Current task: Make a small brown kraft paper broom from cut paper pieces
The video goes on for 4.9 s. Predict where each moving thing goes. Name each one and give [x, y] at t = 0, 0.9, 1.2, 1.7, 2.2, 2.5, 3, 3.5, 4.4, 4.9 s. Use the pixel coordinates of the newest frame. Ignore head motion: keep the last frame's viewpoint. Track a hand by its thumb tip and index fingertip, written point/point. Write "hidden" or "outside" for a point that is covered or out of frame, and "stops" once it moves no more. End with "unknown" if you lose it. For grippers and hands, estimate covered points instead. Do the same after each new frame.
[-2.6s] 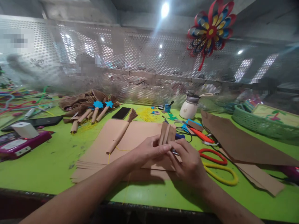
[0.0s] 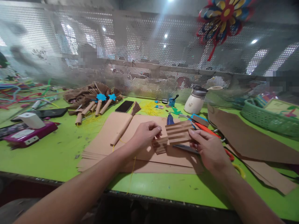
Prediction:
large pleated brown paper piece: [179, 133] [181, 132] [183, 130] [184, 130] [185, 129] [184, 129] [184, 129] [185, 129] [184, 129] [182, 131]
left hand: [162, 129]/[162, 134] [160, 132]/[160, 136] [156, 138]/[156, 141] [156, 139]/[156, 142] [157, 136]/[157, 140] [157, 137]/[157, 140] [157, 136]/[158, 140] [159, 140]/[159, 143] [158, 129]/[158, 133] [159, 127]/[162, 130]
right hand: [190, 131]/[190, 137] [190, 131]/[191, 136] [194, 129]/[194, 135] [194, 129]/[195, 134] [195, 129]/[195, 134] [196, 129]/[195, 135] [195, 129]/[195, 136] [195, 129]/[197, 135] [194, 129]/[195, 136] [192, 131]/[193, 135]

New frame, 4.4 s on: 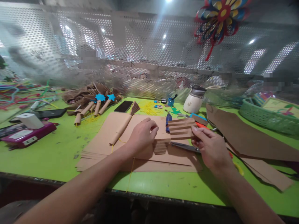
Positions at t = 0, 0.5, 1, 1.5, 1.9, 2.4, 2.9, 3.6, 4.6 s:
small pleated brown paper piece: [161, 147] [161, 147] [161, 147] [161, 147] [161, 147] [166, 144] [163, 138] [159, 140] [149, 145]
left hand: [156, 128]/[157, 132] [158, 126]/[160, 129] [160, 128]/[163, 129] [159, 128]/[162, 130] [160, 128]/[161, 132] [167, 154]/[165, 157] [161, 152]/[162, 151] [152, 146]/[154, 142] [146, 119]/[145, 122]

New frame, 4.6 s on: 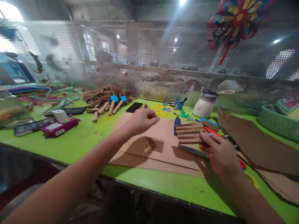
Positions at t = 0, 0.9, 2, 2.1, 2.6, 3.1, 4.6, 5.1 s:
large pleated brown paper piece: [190, 134] [189, 134] [183, 132] [182, 132] [181, 132] [175, 125] [152, 98] [160, 103]
scissors with red and yellow handles: [213, 157] [213, 157] [213, 157] [213, 157] [213, 157] [213, 157] [172, 130] [172, 131]
left hand: [157, 119]/[155, 123] [162, 132]/[162, 133] [176, 136]/[175, 133] [176, 136]/[175, 134] [176, 134]/[175, 135] [172, 129]/[170, 133] [153, 104]/[155, 99] [161, 110]/[163, 104]
right hand: [201, 134]/[201, 137] [201, 134]/[201, 141] [193, 133]/[192, 140] [192, 133]/[191, 140] [193, 136]/[191, 141] [213, 141]/[213, 145] [171, 133]/[166, 130] [166, 137]/[168, 130]

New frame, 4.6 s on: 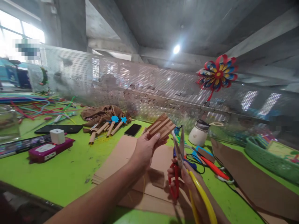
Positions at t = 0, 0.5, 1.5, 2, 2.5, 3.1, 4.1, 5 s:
large pleated brown paper piece: [161, 128] [169, 134] [171, 136] [171, 136] [171, 136] [169, 138] [175, 147] [175, 147]
scissors with red and yellow handles: [181, 163] [180, 162] [182, 164] [182, 164] [182, 164] [184, 166] [190, 165] [191, 165]
left hand: [163, 134]/[163, 129] [170, 141]/[171, 135] [171, 143]/[172, 137] [172, 143]/[173, 137] [171, 142]/[173, 137] [170, 144]/[175, 138] [178, 155]/[183, 148] [178, 156]/[183, 151]
right hand: [180, 166]/[172, 161] [174, 170]/[173, 161] [176, 170]/[175, 163] [177, 170]/[174, 163] [177, 171]/[173, 164] [178, 172]/[173, 166] [181, 169]/[174, 172] [181, 168]/[174, 164]

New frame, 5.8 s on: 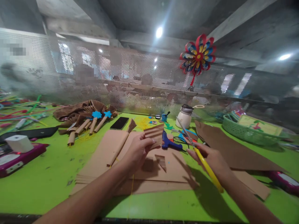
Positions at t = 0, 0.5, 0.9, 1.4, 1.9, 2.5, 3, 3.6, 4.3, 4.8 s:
large pleated brown paper piece: [154, 134] [156, 131] [156, 133] [155, 132] [160, 133] [170, 139] [170, 141] [167, 141] [171, 136] [170, 135]
scissors with red and yellow handles: [193, 147] [210, 169] stops
left hand: [157, 142]/[160, 134] [156, 137]/[155, 135] [154, 136]/[154, 140] [152, 135]/[153, 140] [154, 136]/[155, 141] [164, 145]/[168, 152] [164, 146]/[167, 152] [168, 150]/[167, 154] [166, 146]/[168, 143] [169, 143]/[170, 140]
right hand: [188, 151]/[190, 147] [218, 170]/[209, 161] [162, 158]/[162, 158] [178, 185]/[179, 191] [173, 221]/[169, 219] [170, 151]/[170, 148] [171, 151]/[170, 151] [171, 150]/[170, 146] [173, 145]/[173, 142] [176, 144]/[173, 142]

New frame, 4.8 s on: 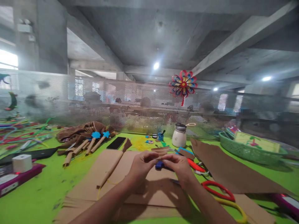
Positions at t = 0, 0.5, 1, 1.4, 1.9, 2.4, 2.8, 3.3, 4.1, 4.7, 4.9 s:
large pleated brown paper piece: [160, 152] [159, 154] [160, 156] [159, 156] [160, 156] [159, 155] [159, 157] [159, 157] [160, 160] [158, 157] [159, 154]

